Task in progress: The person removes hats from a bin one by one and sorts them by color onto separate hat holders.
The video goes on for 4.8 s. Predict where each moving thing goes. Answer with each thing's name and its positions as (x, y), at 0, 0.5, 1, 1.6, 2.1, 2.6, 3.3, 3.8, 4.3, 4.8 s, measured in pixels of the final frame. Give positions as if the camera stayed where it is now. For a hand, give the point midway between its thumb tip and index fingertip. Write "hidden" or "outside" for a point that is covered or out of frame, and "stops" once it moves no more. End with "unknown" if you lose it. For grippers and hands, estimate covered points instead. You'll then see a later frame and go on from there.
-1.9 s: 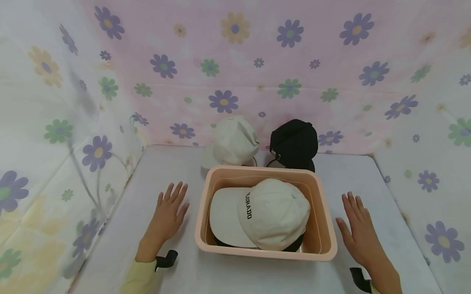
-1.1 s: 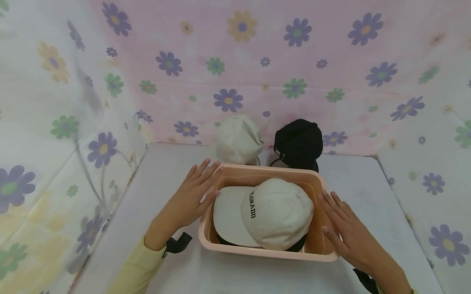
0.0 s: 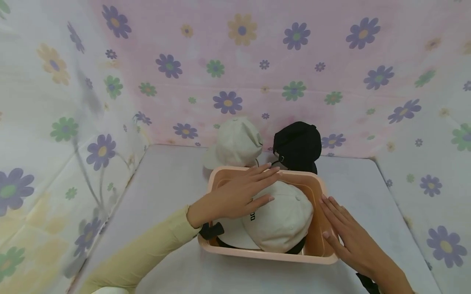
white baseball cap with black lettering: (269, 219) (269, 219) (269, 220) (270, 220) (270, 219) (272, 217) (274, 212) (276, 203) (269, 173) (249, 140)
left hand: (271, 188) (290, 198) (294, 200) (292, 201) (291, 199) (288, 196) (281, 185) (272, 172) (262, 136) (243, 104)

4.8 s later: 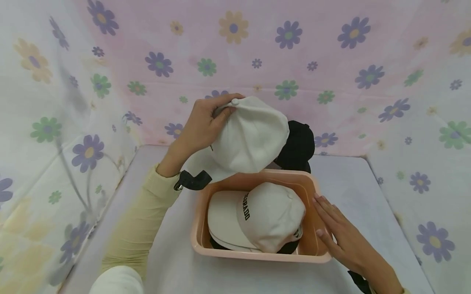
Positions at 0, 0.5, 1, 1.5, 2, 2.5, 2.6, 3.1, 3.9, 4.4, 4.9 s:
white baseball cap with black lettering: (241, 140) (233, 137) (230, 144) (230, 144) (230, 144) (228, 145) (228, 145) (228, 145) (227, 145) (226, 144) (224, 135)
left hand: (235, 103) (228, 108) (226, 118) (227, 120) (224, 117) (202, 118) (197, 124) (181, 152) (190, 162) (185, 153) (183, 142)
right hand: (307, 214) (308, 215) (307, 214) (308, 215) (308, 215) (300, 197) (294, 186) (263, 133) (249, 133) (248, 139) (249, 125)

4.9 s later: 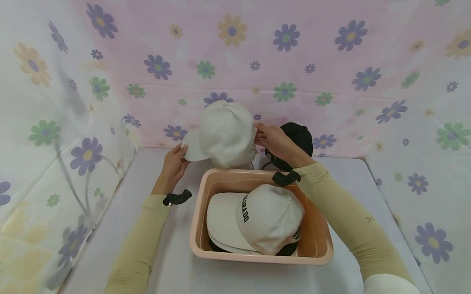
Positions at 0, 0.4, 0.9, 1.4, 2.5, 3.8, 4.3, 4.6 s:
white baseball cap with black lettering: (222, 136) (223, 135) (226, 142) (226, 144) stops
left hand: (182, 144) (184, 141) (188, 150) (191, 154) (193, 159) (180, 158) (180, 142) (205, 143)
right hand: (247, 127) (247, 122) (241, 135) (241, 141) (241, 146) (258, 145) (284, 172) (293, 198)

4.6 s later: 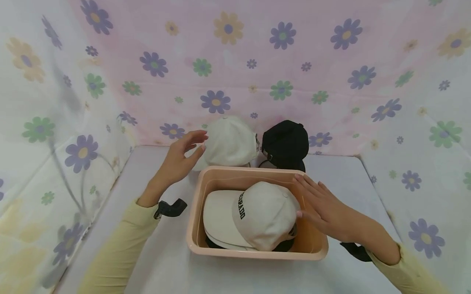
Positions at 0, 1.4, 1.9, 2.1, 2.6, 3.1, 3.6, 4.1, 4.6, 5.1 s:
white baseball cap with black lettering: (256, 216) (256, 216) (258, 219) (257, 219) (257, 218) (261, 214) (261, 212) (258, 206) (257, 188) (246, 158)
left hand: (202, 140) (277, 196) (280, 202) (278, 203) (276, 200) (271, 187) (265, 181) (259, 174) (249, 150) (238, 120)
right hand: (289, 196) (298, 209) stops

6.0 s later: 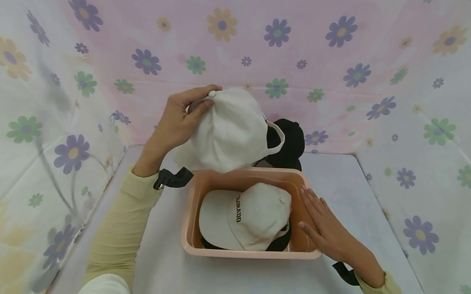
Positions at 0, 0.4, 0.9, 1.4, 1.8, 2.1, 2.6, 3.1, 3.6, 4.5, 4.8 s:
white baseball cap with black lettering: (223, 133) (223, 132) (224, 135) (223, 140) (222, 142) (221, 142) (221, 141) (218, 142) stops
left hand: (213, 94) (214, 98) (220, 103) (219, 112) (220, 117) (220, 118) (212, 115) (190, 127) (173, 147) (174, 154) (176, 151)

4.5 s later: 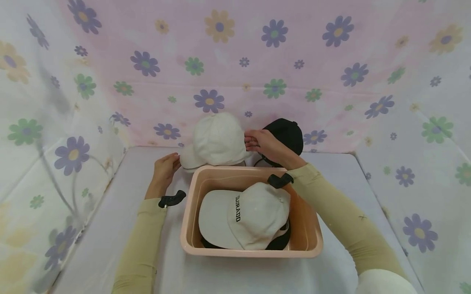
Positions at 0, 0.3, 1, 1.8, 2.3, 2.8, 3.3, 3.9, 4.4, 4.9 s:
left hand: (173, 155) (176, 152) (177, 147) (178, 147) (179, 144) (181, 150) (182, 152) (175, 154) (182, 135) (208, 132)
right hand: (240, 134) (237, 136) (236, 127) (233, 130) (230, 139) (230, 142) (232, 144) (240, 137) (263, 143) (276, 180)

